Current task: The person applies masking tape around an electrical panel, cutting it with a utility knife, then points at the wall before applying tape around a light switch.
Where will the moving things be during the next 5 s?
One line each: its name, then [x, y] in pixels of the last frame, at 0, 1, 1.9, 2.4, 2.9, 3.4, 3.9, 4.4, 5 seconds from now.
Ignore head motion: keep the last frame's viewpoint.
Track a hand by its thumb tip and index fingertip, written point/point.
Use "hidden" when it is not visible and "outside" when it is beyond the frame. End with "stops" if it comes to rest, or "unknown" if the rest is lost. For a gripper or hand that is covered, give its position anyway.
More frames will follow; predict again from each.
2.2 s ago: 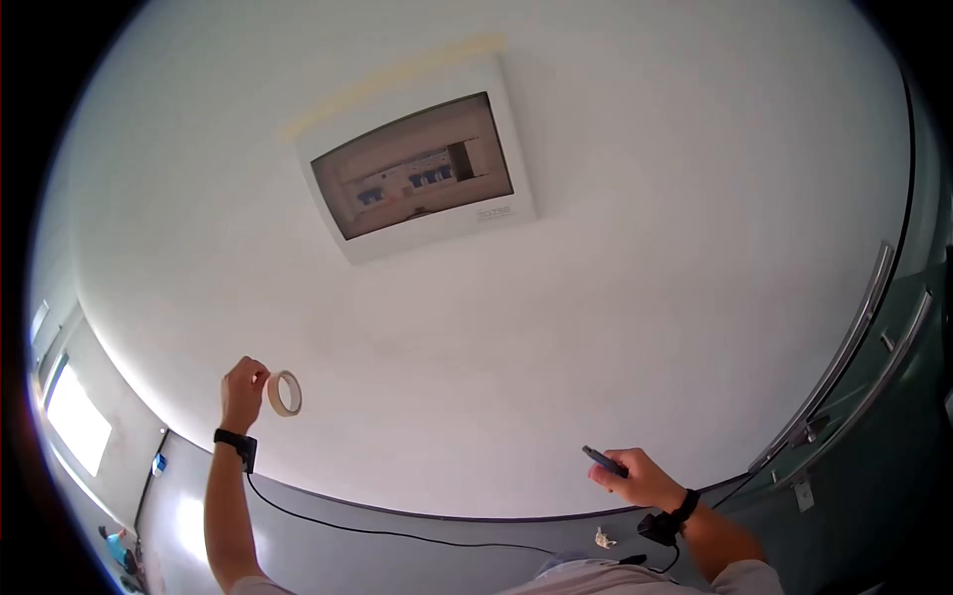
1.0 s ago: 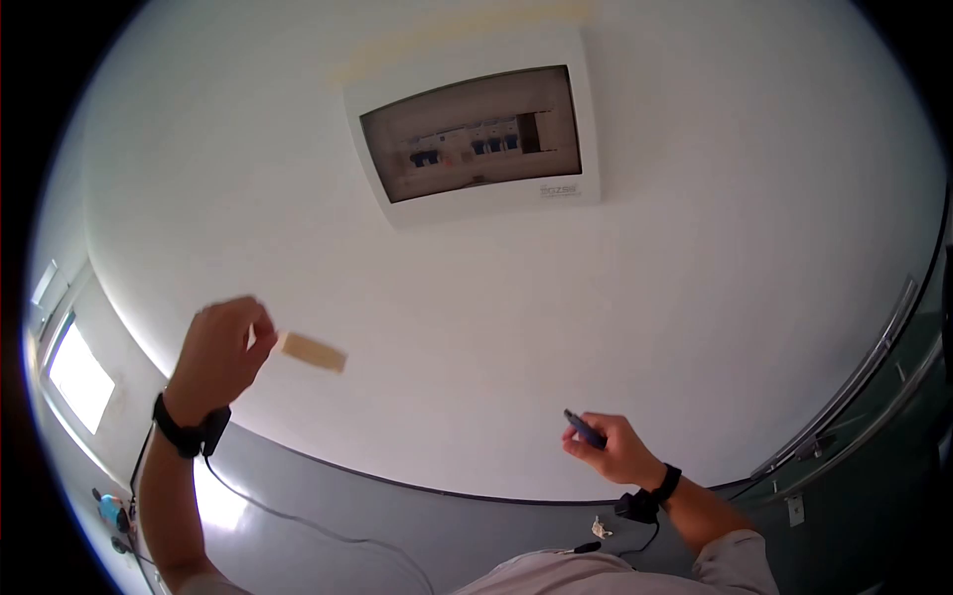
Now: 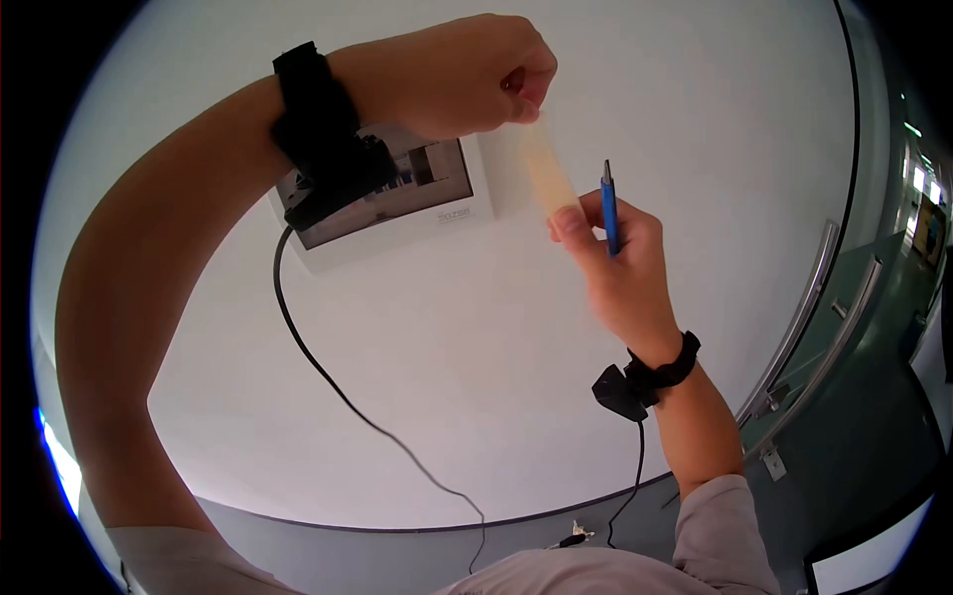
beige masking tape roll: [554, 190] [558, 264] [534, 249] [531, 247] [533, 249] [532, 248] stops
blue utility knife: [609, 210] [604, 328] [586, 313] [579, 313] [581, 316] [578, 311] [580, 314] [573, 314] [569, 293]
left hand: [528, 113]/[502, 114] [477, 17]/[456, 15] [471, 43]/[456, 39] [476, 47]/[456, 39] [476, 38]/[456, 33] [472, 36]/[449, 32] [463, 25]/[431, 18] [477, 36]/[441, 19] [475, 45]/[432, 39]
right hand: [557, 201]/[552, 223] [565, 318]/[568, 279] [538, 291]/[544, 271] [533, 292]/[540, 273] [538, 294]/[542, 272] [533, 288]/[538, 272] [535, 290]/[540, 276] [528, 291]/[532, 276] [536, 269]/[531, 275]

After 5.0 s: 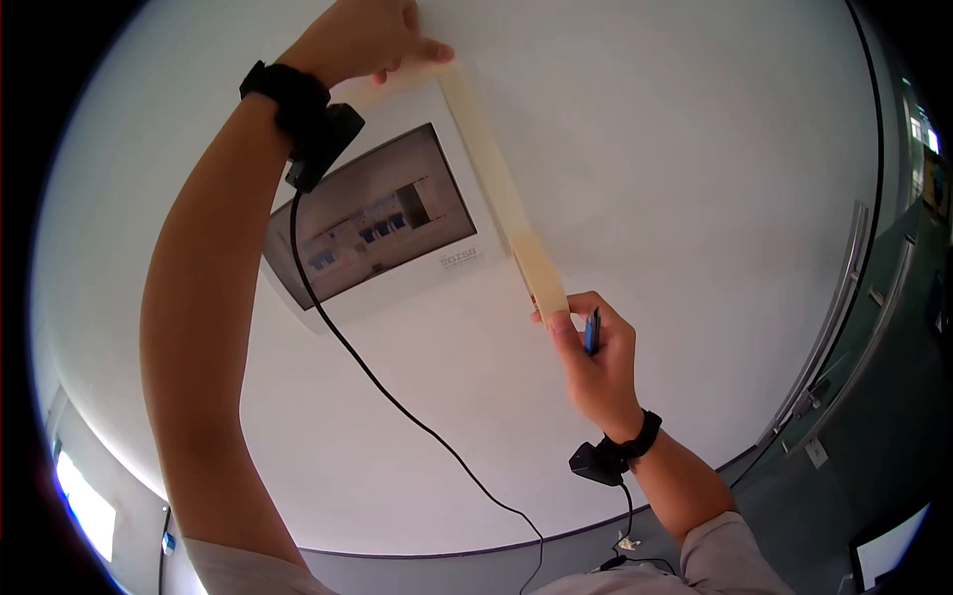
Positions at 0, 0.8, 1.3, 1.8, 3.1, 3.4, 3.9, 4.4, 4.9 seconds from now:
beige masking tape roll: [541, 278] [532, 288] [539, 307] [546, 324] [533, 293] stops
blue utility knife: [593, 332] [583, 325] [590, 341] [597, 373] [580, 305] [578, 294] [580, 297] [582, 300] [589, 293]
left hand: [443, 55]/[392, 56] [443, 54]/[395, 54] [440, 58]/[393, 57] [440, 55]/[394, 54] [438, 51]/[395, 52] [439, 49]/[386, 58] [439, 53]/[372, 67] [457, 50]/[370, 67] [452, 65]/[376, 40]
right hand: [552, 310]/[549, 314] [539, 312]/[552, 337] [546, 334]/[550, 346] [558, 354]/[555, 351] [538, 308]/[542, 329] [533, 295]/[548, 329] [534, 297]/[555, 331] stops

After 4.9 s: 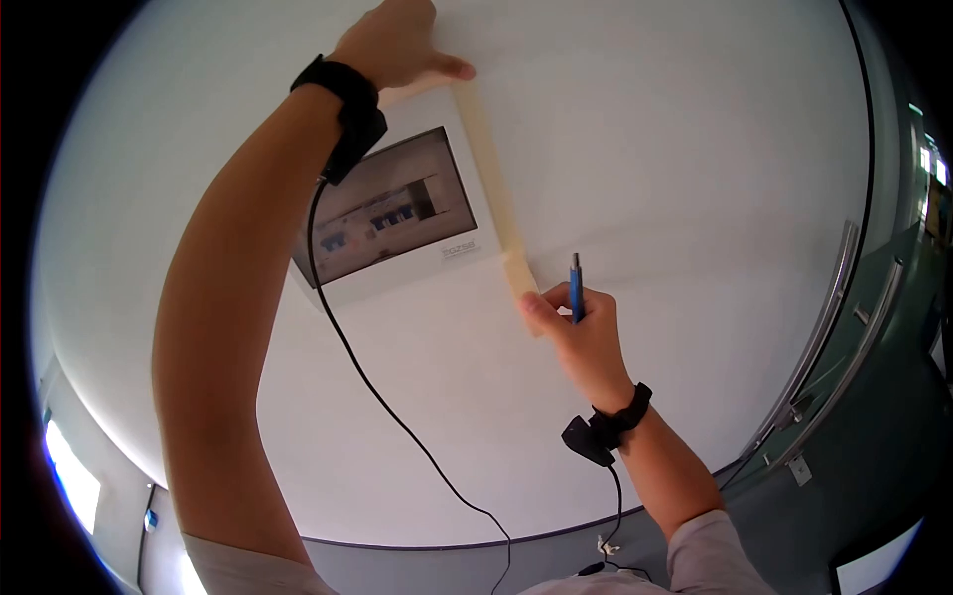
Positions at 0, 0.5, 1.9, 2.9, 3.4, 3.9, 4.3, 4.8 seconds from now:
beige masking tape roll: [523, 284] [527, 308] [543, 328] [533, 327] [527, 323] [529, 322] [532, 319] [537, 317]
blue utility knife: [576, 290] [571, 289] [520, 94] [500, 95] [506, 94] [523, 94] [512, 92] [504, 87]
left hand: [470, 76]/[402, 46] [508, 389]/[479, 361] [569, 352]/[550, 352] [553, 348]/[518, 329] [543, 343]/[504, 290] [546, 336]/[506, 286] [550, 334]/[509, 286] [553, 334]/[517, 285]
right hand: [525, 295]/[538, 321] [523, 311]/[545, 309] [532, 80]/[531, 77] [517, 71]/[515, 68] [514, 82]/[518, 82] [523, 90]/[528, 92] [523, 83]/[524, 81] [519, 75]/[522, 74]

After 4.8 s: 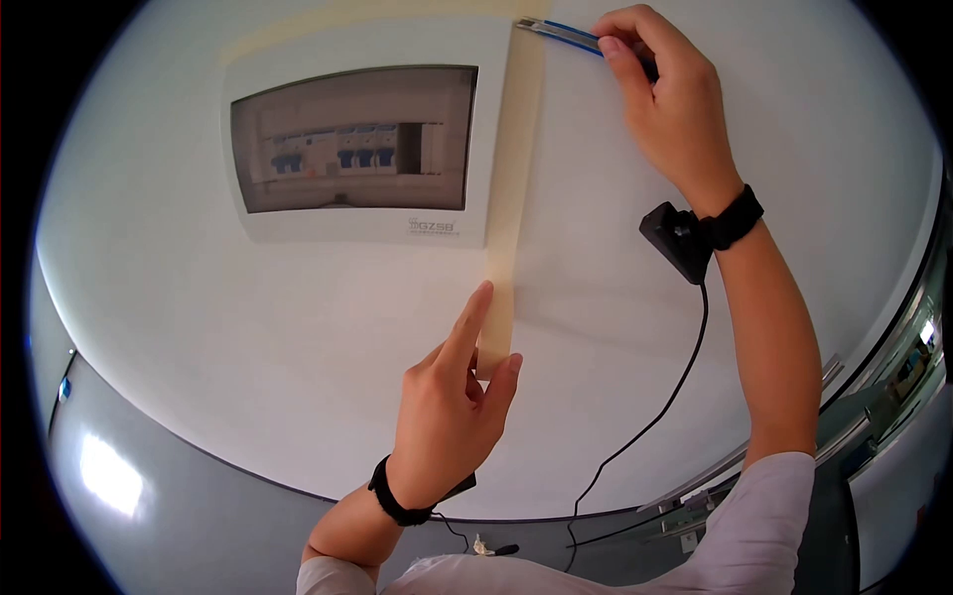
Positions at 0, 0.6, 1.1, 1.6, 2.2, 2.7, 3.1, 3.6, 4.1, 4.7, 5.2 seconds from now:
blue utility knife: [582, 40] [573, 62] [562, 95] [553, 133] [541, 174] [564, 169] [560, 99] [535, 143] [524, 213] [522, 272] [521, 296]
left hand: [508, 356]/[487, 283] [509, 358]/[480, 281] [508, 357]/[478, 283] [503, 355]/[479, 282] [503, 352]/[481, 281] [509, 351]/[476, 278] [509, 352]/[475, 276] [507, 352]/[474, 274] [509, 353]/[467, 286] [495, 351]/[469, 307] [500, 346]/[475, 328]
right hand: [609, 36]/[611, 37] [597, 55]/[594, 54] [587, 87]/[585, 89] [583, 136]/[581, 138] [580, 184]/[568, 181] [599, 169]/[590, 160] [615, 75]/[574, 49] [577, 111]/[560, 99] [562, 185]/[555, 174] [550, 247]/[528, 219] [544, 279]/[504, 262]

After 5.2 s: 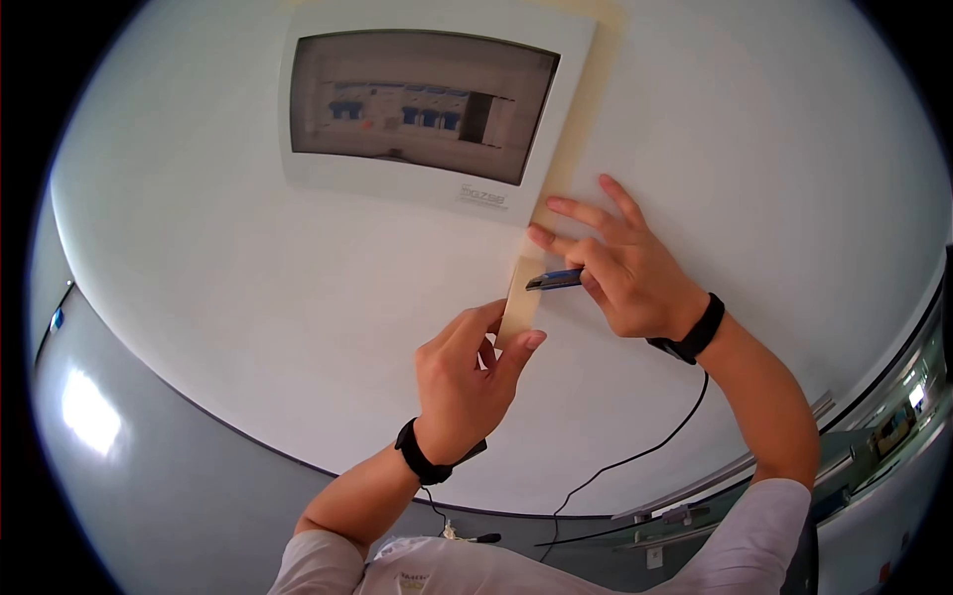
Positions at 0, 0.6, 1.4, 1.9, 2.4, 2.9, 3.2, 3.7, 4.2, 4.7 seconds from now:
beige masking tape roll: [520, 303] [523, 305] [506, 320] [514, 311] [516, 311] [523, 315] [516, 302] [531, 309] stops
blue utility knife: [560, 280] [557, 274] [537, 264] [549, 267] [552, 269] [564, 283] [559, 274] [572, 281] [644, 268] [603, 289]
left hand: [535, 324]/[511, 303] [539, 337]/[506, 352] [505, 339]/[498, 345] [518, 326]/[506, 335] [537, 336]/[510, 348] [543, 343]/[513, 350] [532, 326]/[503, 335] [550, 336]/[527, 339] stops
right hand: [583, 267]/[551, 244] [581, 256]/[545, 236] [568, 260]/[550, 234] [582, 256]/[561, 236] [582, 259]/[545, 233] [586, 263]/[567, 250] [580, 253]/[550, 236] [592, 265]/[545, 249] [637, 271]/[638, 251] [617, 298]/[612, 277]

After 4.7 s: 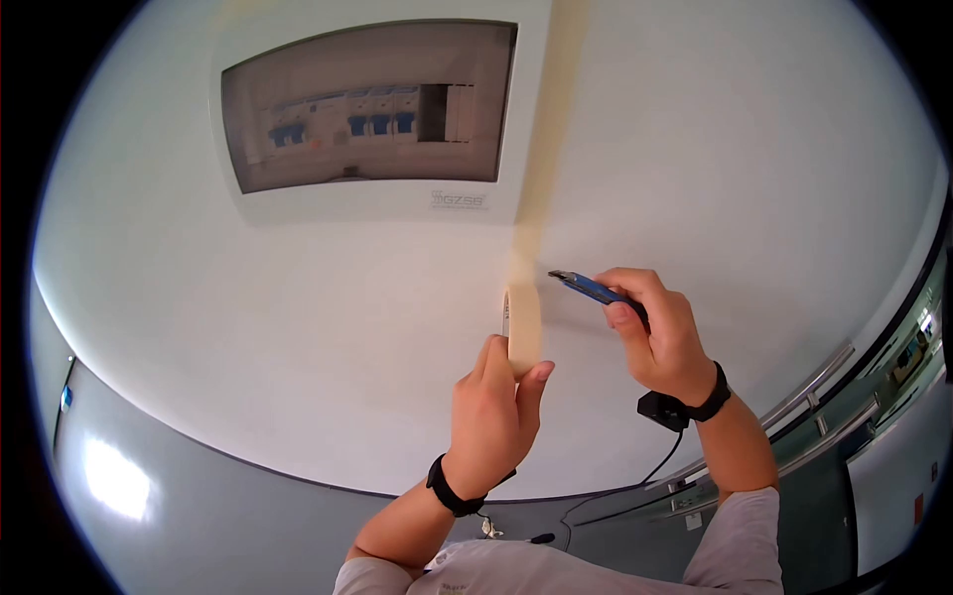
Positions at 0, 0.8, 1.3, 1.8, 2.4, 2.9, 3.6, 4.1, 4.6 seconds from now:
blue utility knife: [597, 292] [632, 6] [702, 44] [600, 275] [576, 268] [562, 259] [563, 257] [565, 254] [572, 255]
right hand: [614, 299]/[605, 276] [650, 27]/[616, 36] [706, 72]/[662, 53] [624, 286]/[617, 265] [594, 276]/[604, 252] [587, 261]/[591, 242] [589, 257]/[587, 239] [594, 255]/[587, 245] [599, 254]/[596, 246]

